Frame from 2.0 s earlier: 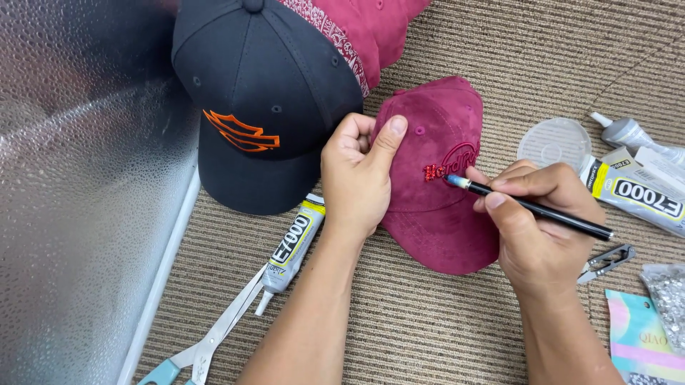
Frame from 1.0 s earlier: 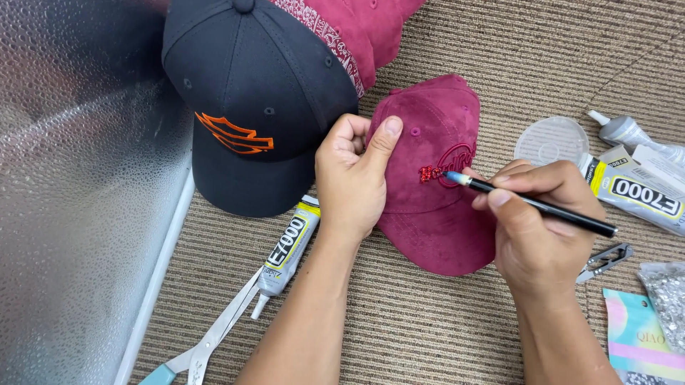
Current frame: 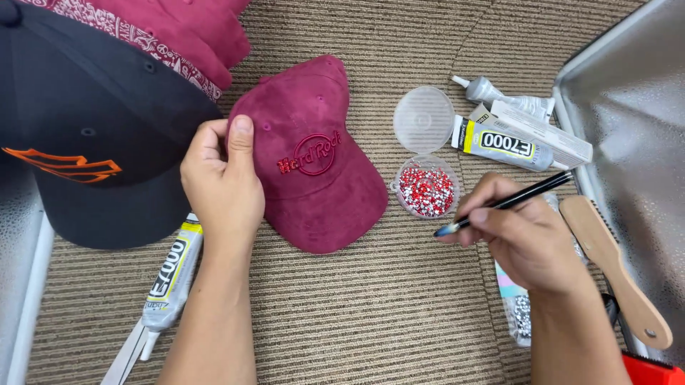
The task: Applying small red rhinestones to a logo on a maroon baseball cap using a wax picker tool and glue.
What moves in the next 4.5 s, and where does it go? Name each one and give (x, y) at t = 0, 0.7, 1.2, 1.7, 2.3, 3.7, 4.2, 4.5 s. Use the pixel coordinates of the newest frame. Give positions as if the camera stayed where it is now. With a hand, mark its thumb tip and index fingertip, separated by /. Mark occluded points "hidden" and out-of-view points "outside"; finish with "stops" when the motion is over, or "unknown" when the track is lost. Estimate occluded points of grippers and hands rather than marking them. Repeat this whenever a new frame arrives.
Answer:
black wax picker pen: (505, 203) (477, 216) (479, 215) (466, 227) (469, 224) (463, 230) (500, 212) (470, 226)
right hand: (480, 217)/(466, 212) (454, 231)/(447, 228) (455, 228)/(447, 225) (443, 241)/(436, 240) (442, 234)/(439, 236) (438, 240)/(435, 242) (473, 219)/(473, 218) (444, 236)/(439, 239)

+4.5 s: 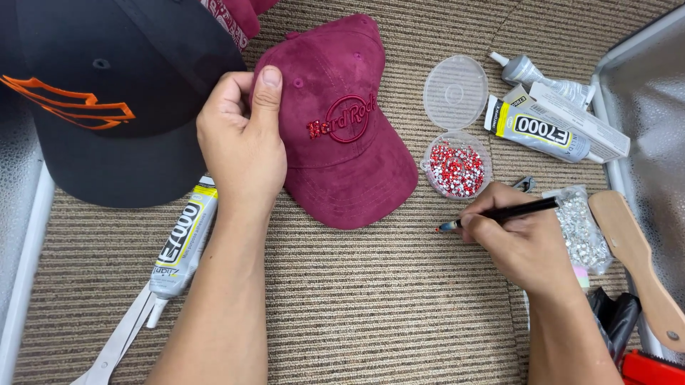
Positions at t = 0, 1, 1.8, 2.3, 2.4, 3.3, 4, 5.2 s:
maroon Hard Rock cap: (336, 122) (335, 123) (335, 123) (337, 122) (337, 122) (340, 119) (336, 117) (329, 149)
black wax picker pen: (500, 214) (498, 216) (494, 220) (494, 221) (502, 218) (521, 139) (429, 138) (431, 155)
left hand: (273, 74)/(275, 99) (272, 73)/(275, 97) (273, 72)/(275, 97) (276, 72)/(277, 97) (276, 72)/(277, 97) (275, 63)/(277, 91) (276, 63)/(277, 87) (264, 91)/(279, 113)
right hand: (470, 222)/(464, 225) (470, 223)/(464, 224) (464, 229)/(460, 230) (467, 229)/(461, 230) (471, 226)/(466, 228) (502, 150)/(489, 136) (388, 147)/(398, 131) (396, 152)/(413, 144)

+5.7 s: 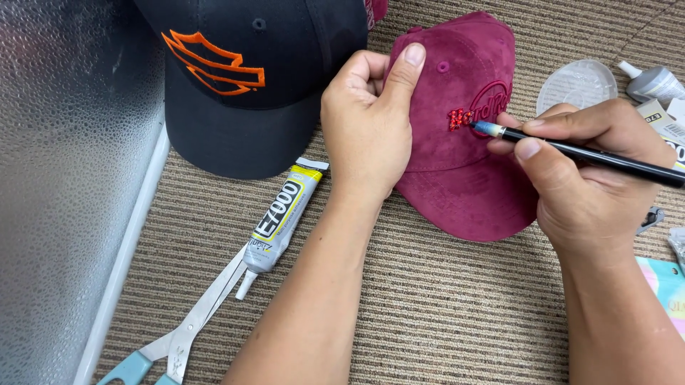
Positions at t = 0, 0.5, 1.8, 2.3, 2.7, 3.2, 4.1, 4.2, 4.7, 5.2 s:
maroon Hard Rock cap: (464, 126) (464, 127) (462, 127) (461, 127) (461, 127) (462, 124) (468, 106) (465, 116) (474, 158) (472, 154)
black wax picker pen: (580, 154) (589, 147) (570, 156) (567, 157) (568, 157) (582, 148) (597, 138) (604, 142) (670, 136) (666, 151)
left hand: (415, 52)/(412, 85) (416, 54)/(411, 84) (416, 56)/(410, 87) (415, 56)/(408, 88) (414, 56)/(407, 88) (413, 53)/(408, 83) (412, 43)/(412, 65) (404, 55)/(407, 73) (419, 77)/(454, 86) (417, 80)/(450, 97)
right hand: (521, 144)/(551, 135) (537, 143)/(561, 129) (512, 151)/(538, 142) (512, 152)/(536, 144) (510, 152)/(537, 144) (525, 144)/(549, 131) (535, 137)/(555, 125) (540, 138)/(563, 124) (631, 129)/(639, 112) (620, 139)/(634, 126)

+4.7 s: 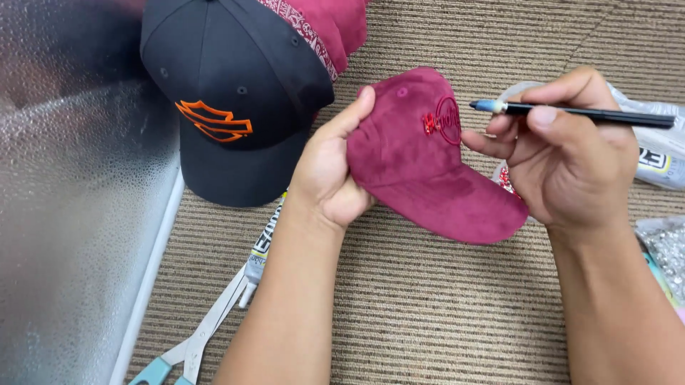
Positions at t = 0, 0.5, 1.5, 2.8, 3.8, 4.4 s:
maroon Hard Rock cap: (424, 156) (428, 155) (421, 159) (392, 120) stops
black wax picker pen: (573, 113) (576, 127) (550, 138) (487, 130) (473, 135) (471, 132)
left hand: (366, 96)/(395, 99) (369, 100)/(397, 109) (373, 102)/(381, 103) (349, 63)/(361, 65) stops
right hand: (541, 113)/(544, 99) (538, 123)/(545, 111) (516, 137)/(520, 121) (439, 130)/(452, 115) (429, 133)/(439, 125) (428, 131)/(439, 121)

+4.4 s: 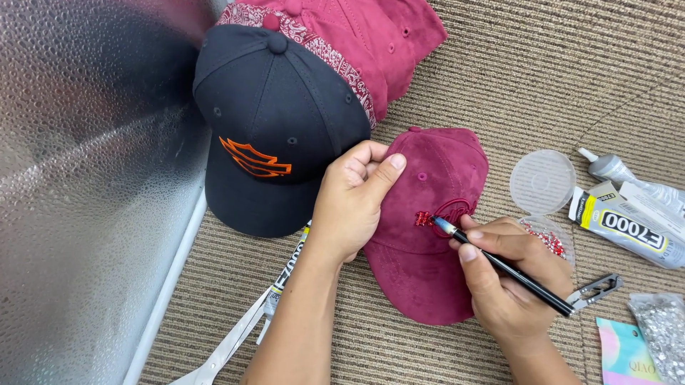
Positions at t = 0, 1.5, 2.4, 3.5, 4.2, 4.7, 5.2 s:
maroon Hard Rock cap: (428, 225) (445, 223) (439, 222) (441, 219) (461, 221) (453, 223) (452, 223)
black wax picker pen: (503, 265) outside (641, 250) (623, 248) outside (590, 240) (555, 252)
left hand: (397, 162)/(406, 164) (403, 162)/(410, 161) (398, 163)/(407, 164) (398, 164)/(406, 162) (412, 165)/(417, 164) stops
right hand: (462, 247)/(475, 245) outside (599, 244)/(600, 241) (594, 244)/(588, 242) outside (539, 239)/(557, 225) (502, 244)/(517, 240)

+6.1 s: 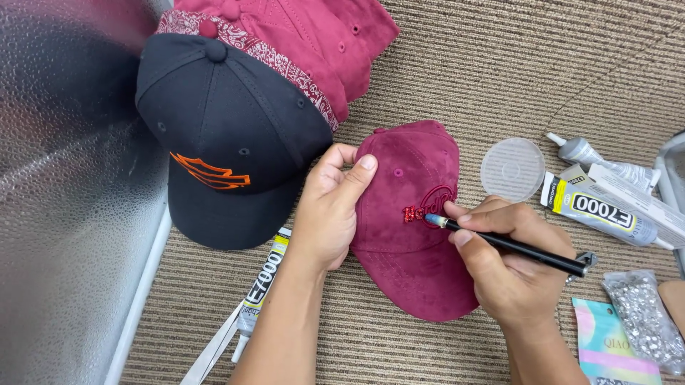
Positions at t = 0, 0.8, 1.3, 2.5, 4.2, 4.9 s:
black wax picker pen: (505, 243) (509, 243) (507, 242) (526, 229) hidden (613, 232)
left hand: (369, 163)/(377, 161) (370, 164)/(377, 162) (370, 164)/(378, 162) (364, 164)/(371, 165) (373, 177)/(384, 170) (373, 171)/(382, 171)
right hand: (458, 236)/(470, 230) (464, 238)/(474, 232) (461, 237)/(473, 231) (479, 232)/(490, 214) outside (572, 233)/(572, 226)

